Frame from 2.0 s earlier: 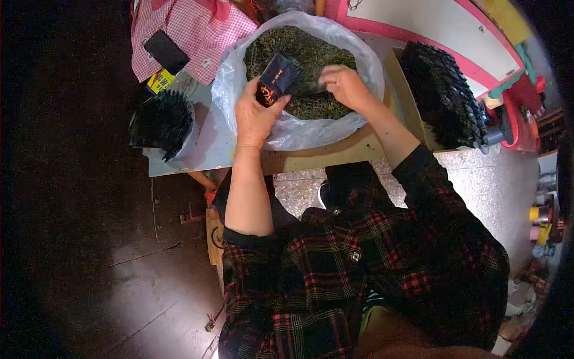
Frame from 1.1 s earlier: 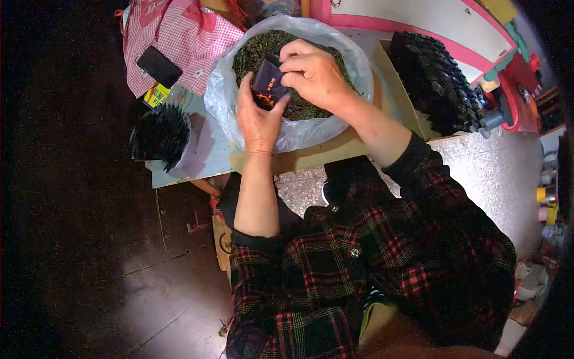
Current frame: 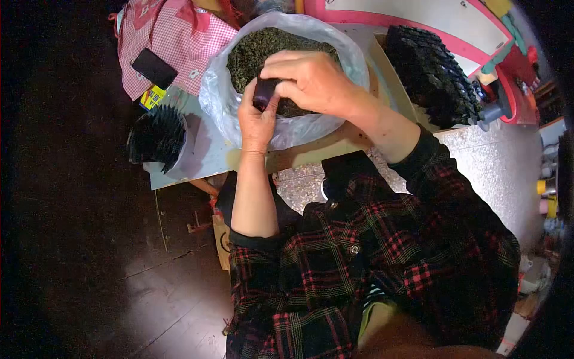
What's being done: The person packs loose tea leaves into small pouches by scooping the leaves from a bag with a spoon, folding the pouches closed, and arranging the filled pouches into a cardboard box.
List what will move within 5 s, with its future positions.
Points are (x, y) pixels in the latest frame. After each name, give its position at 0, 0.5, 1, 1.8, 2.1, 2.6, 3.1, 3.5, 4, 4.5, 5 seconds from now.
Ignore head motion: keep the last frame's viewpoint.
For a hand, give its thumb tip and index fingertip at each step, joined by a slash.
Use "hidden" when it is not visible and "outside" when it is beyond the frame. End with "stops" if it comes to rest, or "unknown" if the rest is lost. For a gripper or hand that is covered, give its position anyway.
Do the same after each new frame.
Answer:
black tea pouch with orange lettering: (265, 92) (262, 95) (432, 60) hidden hidden hidden hidden hidden hidden hidden hidden
left hand: (282, 95)/(263, 79) (277, 95)/(269, 89) (291, 106)/(266, 78) (284, 103)/(270, 85) (285, 103)/(271, 86) (282, 104)/(273, 89) (230, 124)/(227, 120) (149, 157)/(143, 152) (150, 154)/(149, 154) (155, 160)/(153, 159) (155, 162)/(155, 162)
right hand: (279, 90)/(267, 78) (284, 85)/(284, 81) (451, 66)/(451, 56) (437, 94)/(440, 93) (438, 93)/(439, 92) (438, 96)/(442, 87) (406, 95)/(403, 87) (388, 109)/(385, 104) (391, 118)/(388, 113) (386, 120)/(382, 115) (385, 122)/(382, 116)

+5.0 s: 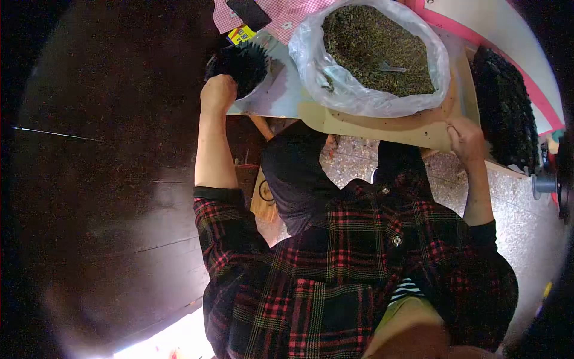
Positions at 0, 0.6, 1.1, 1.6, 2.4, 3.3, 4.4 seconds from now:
black tea pouch with orange lettering: hidden hidden hidden hidden (297, 50) (392, 72) (390, 71)
left hand: (232, 84)/(231, 85) (224, 89)/(221, 89) (224, 82)/(220, 85) (223, 84)/(215, 82) (277, 53)/(261, 62) (381, 59)/(370, 63) (378, 58)/(371, 62)
right hand: (452, 129)/(451, 121) (450, 130)/(450, 125) (447, 131)/(446, 125) (447, 132)/(445, 126) (422, 102)/(415, 91) (407, 77)/(397, 52) (408, 76)/(400, 59)

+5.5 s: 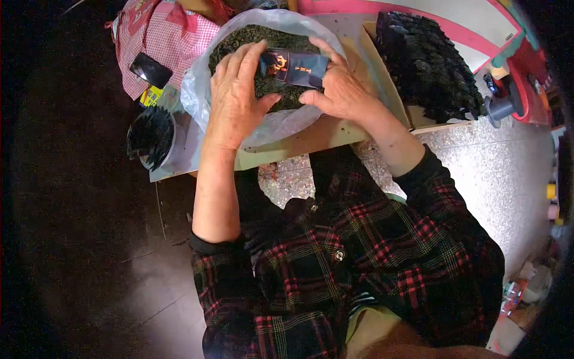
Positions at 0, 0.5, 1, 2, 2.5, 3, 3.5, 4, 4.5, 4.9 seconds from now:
black tea pouch with orange lettering: (293, 67) (275, 83) (256, 88) (242, 92) (223, 85) (217, 87) (212, 89) (217, 88) (230, 83) (237, 83)
clear plastic spoon: hidden hidden hidden hidden (278, 81) (279, 81) (265, 82) (270, 75) (276, 69) (272, 51)
left hand: (273, 93)/(267, 42) (270, 99)/(260, 67) (267, 102)/(247, 78) (258, 99)/(237, 80) (245, 94)/(222, 81) (238, 92)/(216, 83) (235, 94)/(214, 86) (237, 94)/(215, 86) (245, 94)/(219, 82) (246, 95)/(224, 80)
right hand: (304, 97)/(297, 71) (294, 107)/(289, 87) (278, 110)/(271, 96) (264, 103)/(251, 91) (282, 83)/(278, 76) (291, 80)/(294, 76) (278, 77)/(280, 75) (268, 66)/(268, 66) (280, 60)/(282, 65) (283, 41)/(282, 46)

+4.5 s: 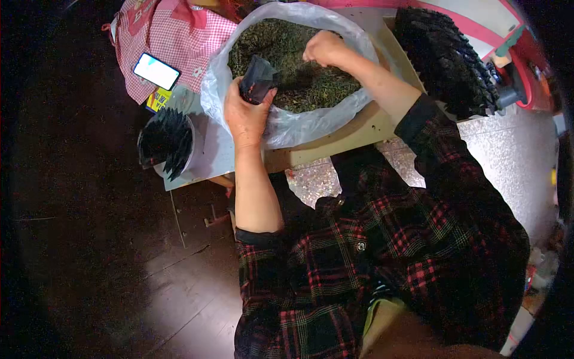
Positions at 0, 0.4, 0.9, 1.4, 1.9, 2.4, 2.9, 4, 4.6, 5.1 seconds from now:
clear plastic spoon: (300, 65) (299, 46) (288, 54) (273, 65) (284, 44) (296, 73) (303, 42) (293, 77) (305, 43) (278, 64)
left hand: (275, 92)/(244, 79) (276, 93)/(250, 77) (276, 96)/(250, 78) (283, 97)/(258, 78) (276, 93)/(253, 79) stops
right hand: (307, 54)/(308, 60) (314, 35)/(312, 40) (292, 57)/(295, 58) (282, 65)/(278, 60) (305, 36)/(300, 31) (299, 60)/(297, 65) (315, 23)/(312, 29) (297, 63)/(295, 70) (320, 25)/(314, 31) (283, 53)/(280, 54)

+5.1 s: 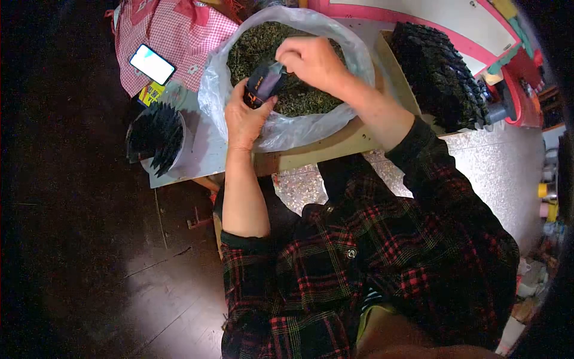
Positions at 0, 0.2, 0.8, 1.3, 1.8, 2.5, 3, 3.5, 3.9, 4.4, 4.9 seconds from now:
clear plastic spoon: (277, 66) (284, 50) (286, 79) (297, 46) (271, 66) (293, 77) (291, 49) (267, 60) (288, 53) (290, 77) (285, 54)
right hand: (284, 56)/(280, 57) (303, 34)/(296, 34) (294, 66)/(290, 72) (314, 31)/(307, 35) (277, 58)/(274, 54) (305, 62)/(300, 68) (310, 30)/(303, 36) (277, 53)/(275, 52) (309, 41)/(301, 42) (297, 64)/(294, 71) (303, 36)/(296, 41)

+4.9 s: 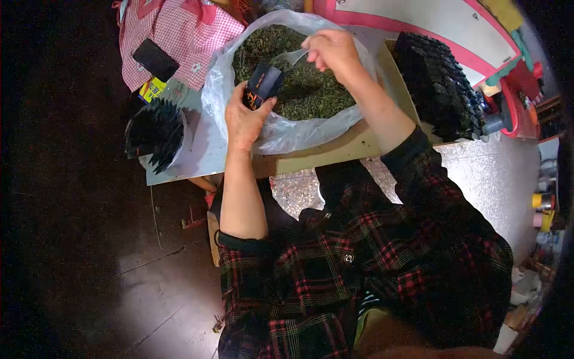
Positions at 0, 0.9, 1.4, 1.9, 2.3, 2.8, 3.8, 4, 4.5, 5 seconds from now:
black tea pouch with orange lettering: (263, 85) (273, 84) (280, 89) (271, 87) (277, 90) (459, 97) hidden hidden hidden hidden
clear plastic spoon: (291, 57) (304, 77) (311, 86) stops
left hand: (274, 101)/(249, 84) (287, 97)/(256, 70) (295, 112)/(290, 96) (286, 96)/(278, 84) (289, 99)/(281, 90) (283, 102)/(271, 80) (284, 104)/(277, 87) (283, 105)/(276, 87) (283, 103)/(275, 88) (220, 132)/(216, 126)
right hand: (310, 41)/(303, 46) (287, 85)/(278, 72) (305, 84)/(296, 77) (293, 79)/(280, 66) (304, 87)/(302, 80) (481, 102)/(482, 96) (449, 114)/(450, 114) (449, 115)/(452, 115) (451, 119)/(455, 110) (412, 113)/(411, 103)

